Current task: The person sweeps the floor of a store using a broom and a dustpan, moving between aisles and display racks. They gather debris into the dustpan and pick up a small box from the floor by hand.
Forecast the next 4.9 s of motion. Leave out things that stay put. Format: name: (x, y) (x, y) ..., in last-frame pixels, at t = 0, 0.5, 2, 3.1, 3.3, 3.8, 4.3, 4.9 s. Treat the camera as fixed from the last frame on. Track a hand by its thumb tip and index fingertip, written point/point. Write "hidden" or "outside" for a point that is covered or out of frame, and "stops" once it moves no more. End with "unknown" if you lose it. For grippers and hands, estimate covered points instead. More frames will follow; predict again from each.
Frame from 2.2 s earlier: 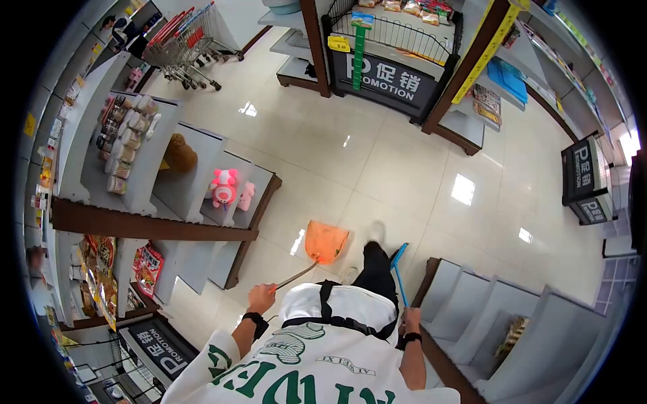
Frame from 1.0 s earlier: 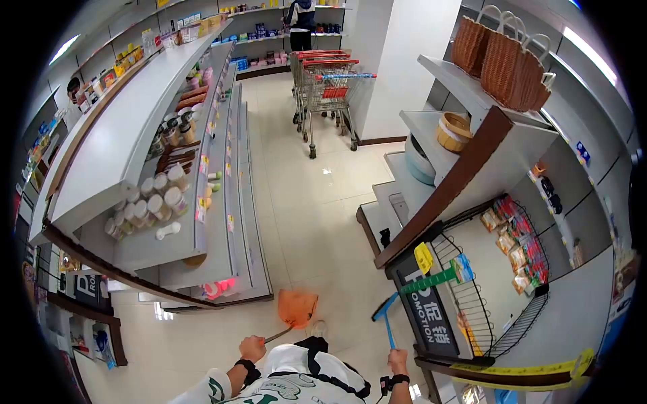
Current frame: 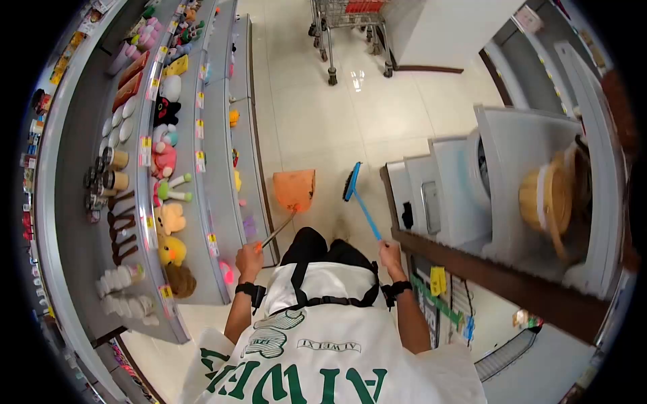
orange long-handled dustpan: (294, 191) (285, 128) (317, 75) (317, 65) (327, 59) (340, 46) (325, 46) (318, 48)
blue broom: (357, 194) (336, 130) (371, 59) (371, 46) (373, 59) (405, 66) (355, 83) (368, 90)
left hand: (261, 244)/(260, 242) (247, 171)/(247, 168) (261, 88)/(259, 88) (275, 65)/(270, 69) (280, 58)/(272, 63) (289, 39)/(288, 42) (294, 40)/(295, 41) (287, 42)/(291, 44)
right hand: (380, 240)/(380, 250) (366, 162)/(367, 171) (373, 80)/(374, 82) (380, 61)/(379, 60) (384, 84)/(385, 84) (402, 89)/(404, 92) (341, 104)/(345, 107) (357, 113)/(357, 119)

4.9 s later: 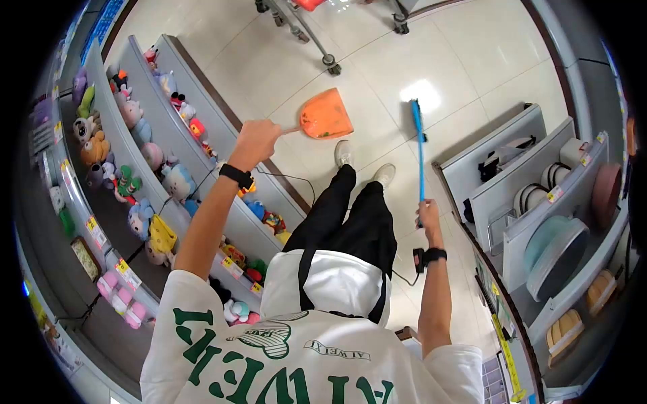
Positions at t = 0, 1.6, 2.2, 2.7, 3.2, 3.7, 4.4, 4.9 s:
orange long-handled dustpan: (325, 115) (348, 112) (501, 54) (542, 24) (553, 13) (562, 8) (562, 8) (565, 18)
blue broom: (420, 136) (431, 134) (510, 91) (546, 97) (576, 72) (575, 26) (566, 19) (587, 73)
left hand: (267, 136)/(275, 132) (278, 183)/(283, 176) (437, 64)/(435, 62) (513, 8)/(507, 8) outside unknown
right hand: (420, 198)/(420, 198) (441, 202)/(442, 196) (512, 148)/(508, 144) (544, 144)/(541, 141) (584, 104)/(580, 104) (586, 56)/(585, 56) (588, 56)/(585, 55) (590, 89)/(587, 88)

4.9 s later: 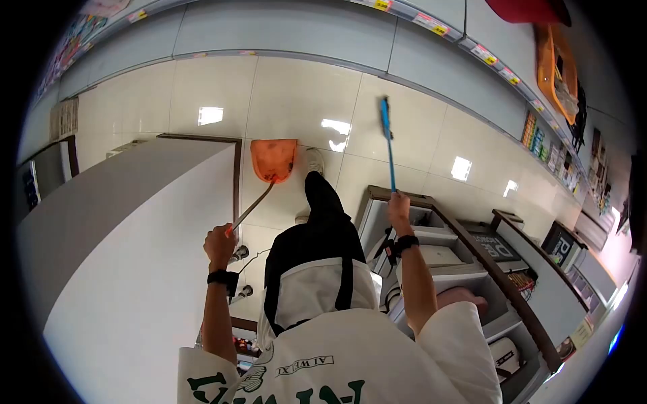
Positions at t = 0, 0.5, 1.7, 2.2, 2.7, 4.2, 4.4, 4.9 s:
orange long-handled dustpan: (273, 161) (297, 136) (301, 123) (291, 128) (263, 145) (365, 129) (366, 130) (347, 134)
blue broom: (388, 134) (419, 165) (394, 119) (313, 119) (332, 94) (424, 180) (384, 158) (394, 161)
left hand: (231, 228)/(231, 223) (233, 203)/(231, 204) (240, 162)/(242, 161) (232, 170)/(234, 171) (228, 223)/(229, 220) (288, 129)/(294, 128) (301, 120)/(303, 120) (265, 130)/(275, 129)
right hand: (394, 187)/(388, 189) (400, 200)/(402, 204) (384, 165)/(385, 166) (352, 185)/(349, 180) (358, 143)/(356, 140) (392, 196)/(387, 202) (359, 191)/(353, 194) (373, 242)/(375, 229)

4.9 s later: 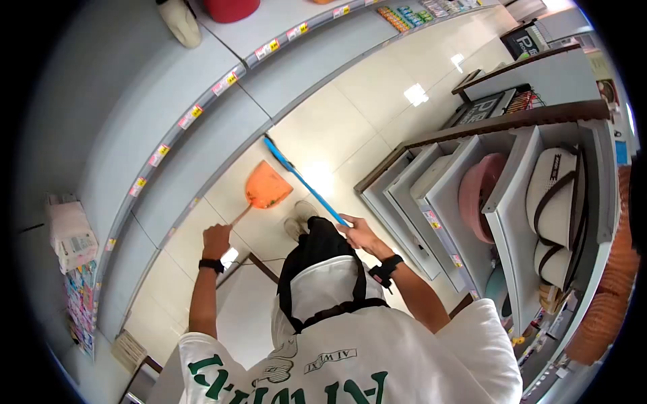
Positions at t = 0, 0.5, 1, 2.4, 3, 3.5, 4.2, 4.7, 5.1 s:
orange long-handled dustpan: (266, 186) (308, 144) (374, 71) (468, 36) (484, 25) (487, 15) (500, 20) (511, 28) (512, 33)
blue broom: (291, 169) (366, 159) (374, 144) (471, 89) (487, 69) (477, 71) (487, 49) (487, 50) (495, 41)
left hand: (224, 233)/(229, 227) (251, 202)/(256, 196) (320, 87)/(325, 89) (441, 9)/(442, 11) (459, 2)/(461, 4) outside/(472, 1) (486, 3)/(487, 5) (499, 9)/(499, 11) (508, 22)/(507, 22)
right hand: (339, 223)/(337, 214) (365, 202)/(361, 204) (379, 179)/(370, 182) (457, 79)/(455, 82) (480, 68)/(479, 66) (470, 69)/(467, 72) (481, 42)/(478, 40) (482, 42)/(480, 41) (490, 32)/(490, 31)

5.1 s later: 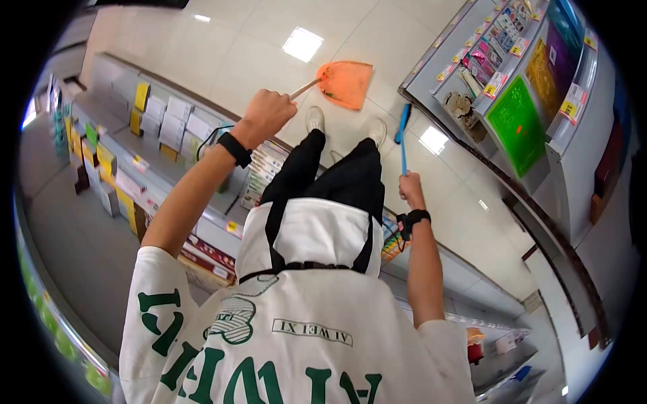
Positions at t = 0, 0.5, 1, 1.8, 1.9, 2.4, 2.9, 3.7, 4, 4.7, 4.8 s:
orange long-handled dustpan: (344, 84) (339, 89) (333, 88) (336, 87) (335, 87) (327, 75) (271, 73) (271, 75) (265, 75) (275, 7) (277, 2)
blue broom: (402, 136) (406, 142) (351, 114) (408, 133) (382, 119) (358, 94) (339, 10) outside outside outside outside
left hand: (285, 108)/(285, 107) (303, 81)/(302, 82) (313, 84)/(311, 87) (303, 83)/(304, 86) (310, 85)/(310, 88) (248, 102)/(251, 101) (197, 114)/(200, 111) (189, 80)/(185, 87) (190, 76)/(187, 84) outside outside
right hand: (404, 174)/(403, 176) (400, 189)/(403, 182) (363, 183)/(368, 174) (379, 176)/(386, 171) (362, 178)/(372, 170) (361, 185)/(368, 173) (365, 63)/(369, 53) (314, 6)/(316, 5) outside outside outside

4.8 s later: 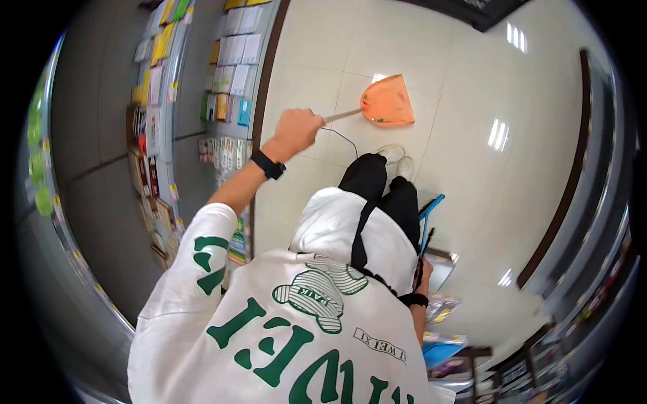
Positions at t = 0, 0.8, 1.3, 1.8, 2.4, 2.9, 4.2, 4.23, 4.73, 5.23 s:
orange long-handled dustpan: (386, 102) (311, 180) (303, 206) (307, 208) (307, 208) (307, 208) (307, 208) (307, 208) (242, 262) (250, 264)
blue broom: (428, 211) (355, 141) (236, 200) (230, 252) (274, 217) (275, 215) (219, 188) (219, 186) (221, 183) (223, 179)
small white box: (277, 151) (277, 151) (277, 151) (277, 151) (277, 151) (247, 172) hidden hidden hidden hidden
left hand: (317, 125)/(319, 123) (279, 270)/(281, 269) (264, 278)/(266, 277) (238, 233)/(238, 234) (283, 220)/(286, 220) (284, 222)/(290, 222) (220, 263)/(224, 259) (226, 271)/(232, 269) (262, 286)/(258, 290) (283, 275)/(289, 276)
right hand: (423, 251)/(418, 258) (413, 173)/(415, 177) (257, 180)/(264, 176) (230, 246)/(241, 242) (282, 158)/(279, 157) (245, 165)/(243, 174) (204, 167)/(214, 163) (201, 160)/(210, 157) (215, 147)/(226, 137) (212, 149)/(221, 138)

